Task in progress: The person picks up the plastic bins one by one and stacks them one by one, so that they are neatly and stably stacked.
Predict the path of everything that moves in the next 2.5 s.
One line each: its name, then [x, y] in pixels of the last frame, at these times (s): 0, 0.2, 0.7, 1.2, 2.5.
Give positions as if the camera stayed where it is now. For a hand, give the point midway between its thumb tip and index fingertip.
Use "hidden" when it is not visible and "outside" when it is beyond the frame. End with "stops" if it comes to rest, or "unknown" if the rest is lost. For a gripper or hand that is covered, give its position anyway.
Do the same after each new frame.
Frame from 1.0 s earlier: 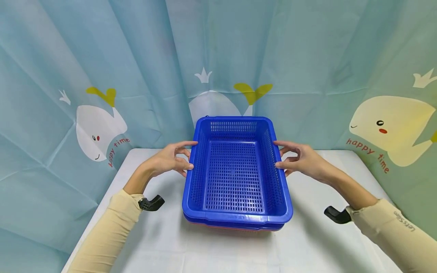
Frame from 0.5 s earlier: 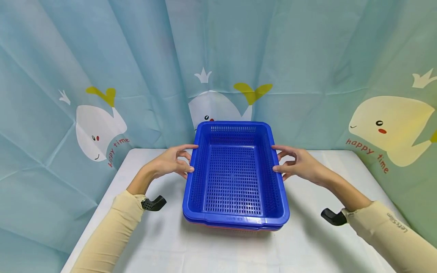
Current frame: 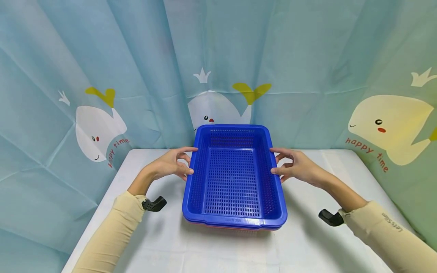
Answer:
right hand: [279, 161] [279, 162] [279, 163] [279, 163] [290, 160]

